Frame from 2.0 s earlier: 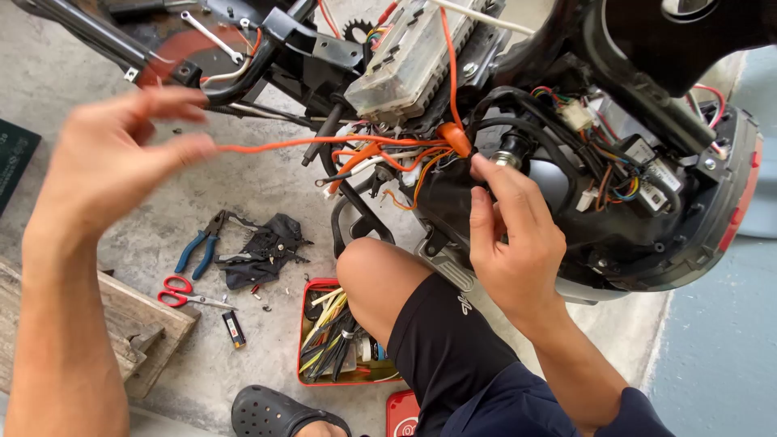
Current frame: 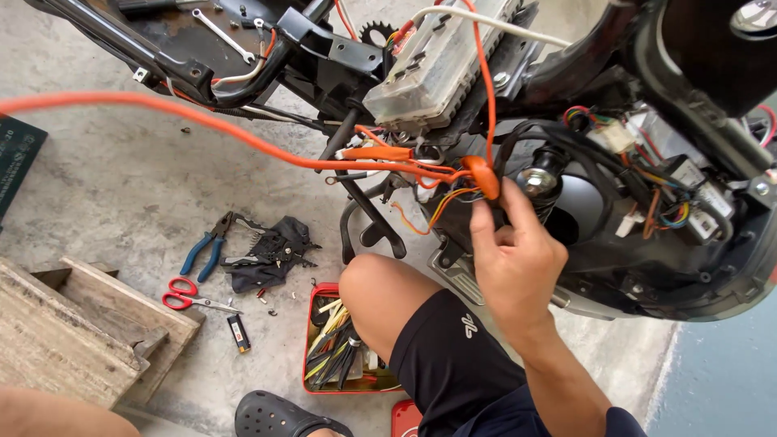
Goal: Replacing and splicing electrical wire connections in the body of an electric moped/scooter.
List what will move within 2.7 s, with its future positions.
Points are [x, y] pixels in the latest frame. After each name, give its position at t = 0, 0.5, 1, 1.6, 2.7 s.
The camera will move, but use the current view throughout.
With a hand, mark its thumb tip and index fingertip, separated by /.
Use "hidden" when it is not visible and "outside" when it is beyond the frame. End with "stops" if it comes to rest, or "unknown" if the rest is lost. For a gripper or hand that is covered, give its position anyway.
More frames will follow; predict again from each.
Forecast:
long orange wire: hidden [328, 212] [301, 155] [308, 240] [378, 177]
right hand: [478, 204]/[502, 179] [483, 215]/[504, 186] [484, 218]/[503, 193] [483, 215]/[502, 189] [507, 226]/[488, 219]

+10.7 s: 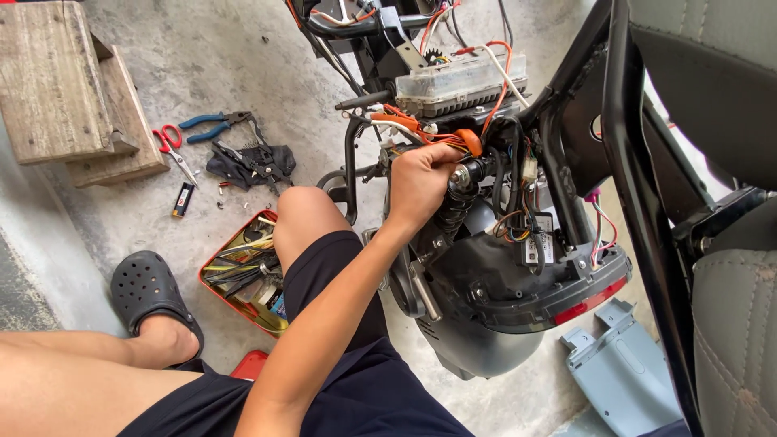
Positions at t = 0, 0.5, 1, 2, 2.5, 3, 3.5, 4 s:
long orange wire: [439, 138] [627, 138] outside outside outside outside outside [639, 43]
left hand: [454, 164]/[459, 153] [410, 190]/[424, 166] outside outside unknown

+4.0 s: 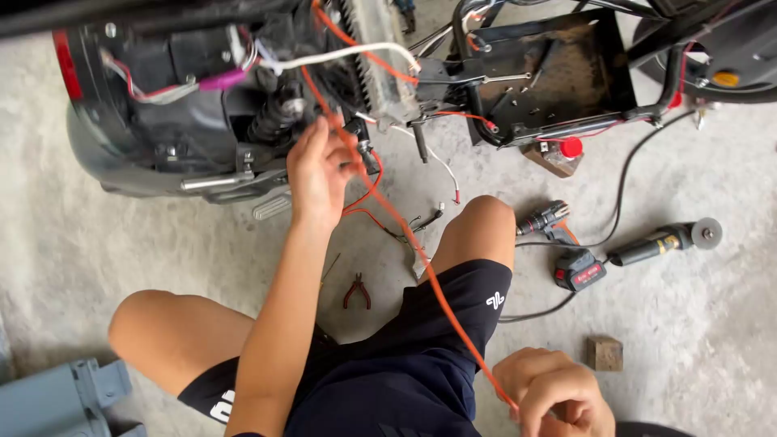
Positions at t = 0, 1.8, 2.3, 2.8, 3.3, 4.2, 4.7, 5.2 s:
long orange wire: [415, 249] [526, 157] [501, 180] [482, 149] [487, 132] [498, 144] [488, 155] [491, 157]
left hand: [322, 125]/[339, 125] [421, 141]/[406, 117] [384, 173]/[379, 167] [393, 179]/[384, 169] [390, 184]/[385, 176] [388, 185]/[382, 178] [374, 188]/[370, 180] [405, 176]/[397, 165]
right hand: [524, 423]/[538, 433] [769, 297]/[754, 283] unknown

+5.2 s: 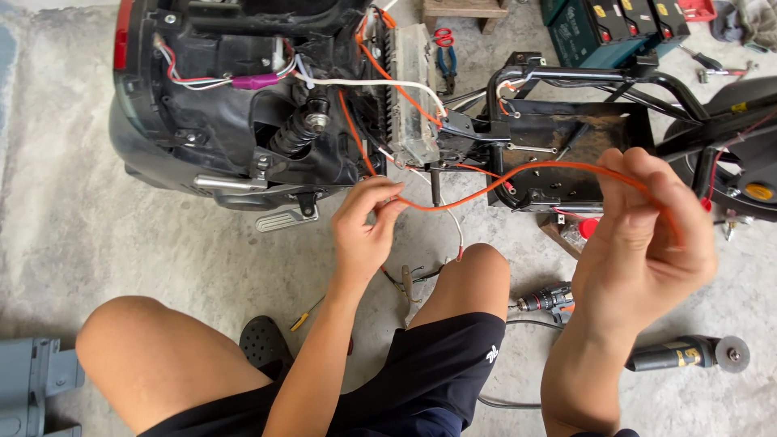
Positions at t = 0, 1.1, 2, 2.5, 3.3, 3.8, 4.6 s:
long orange wire: [486, 191] [442, 214] [413, 231] [382, 274] [333, 244] [280, 220] [340, 199]
left hand: [402, 200]/[395, 186] [409, 194]/[406, 178] [403, 336]/[407, 330] [380, 436]/outside [146, 373]/[174, 377] [49, 291]/[65, 297] [241, 118]/[256, 110]
right hand: [640, 209]/[656, 180] [503, 228]/[507, 224] [434, 348]/[437, 323] [418, 240]/[393, 233] [388, 157]/[370, 143] [390, 166]/[373, 150] [398, 181]/[389, 168]

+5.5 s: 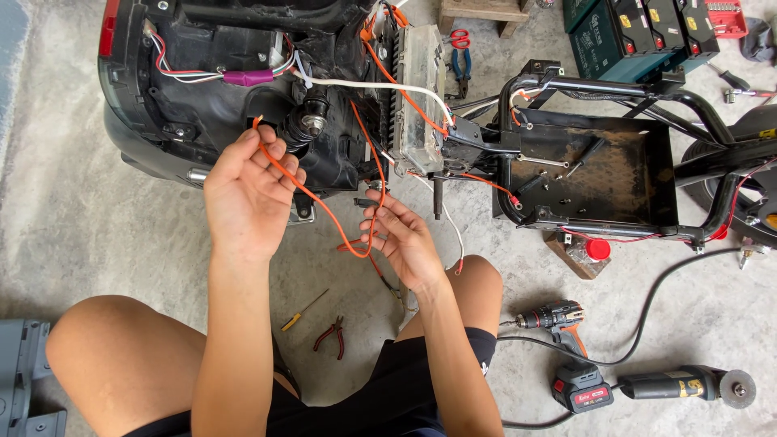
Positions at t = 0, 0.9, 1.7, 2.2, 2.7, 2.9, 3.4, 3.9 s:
long orange wire: [346, 243] [321, 237] [299, 239] [353, 231] [343, 268] [345, 265] [338, 243] [366, 288]
left hand: [249, 136]/[264, 139] [264, 171]/[282, 176] [254, 146]/[253, 140] [260, 160]/[271, 155] [240, 182]/[248, 177] [250, 195]/[256, 186] [297, 232]/[291, 221] [310, 329]/[309, 320]
right hand: [382, 209]/[368, 193] [393, 234]/[372, 256] [349, 266]/[344, 261] [345, 263]/[356, 229] [369, 269]/[357, 254] [371, 263]/[358, 247] [392, 252]/[384, 229] [404, 252]/[405, 234]

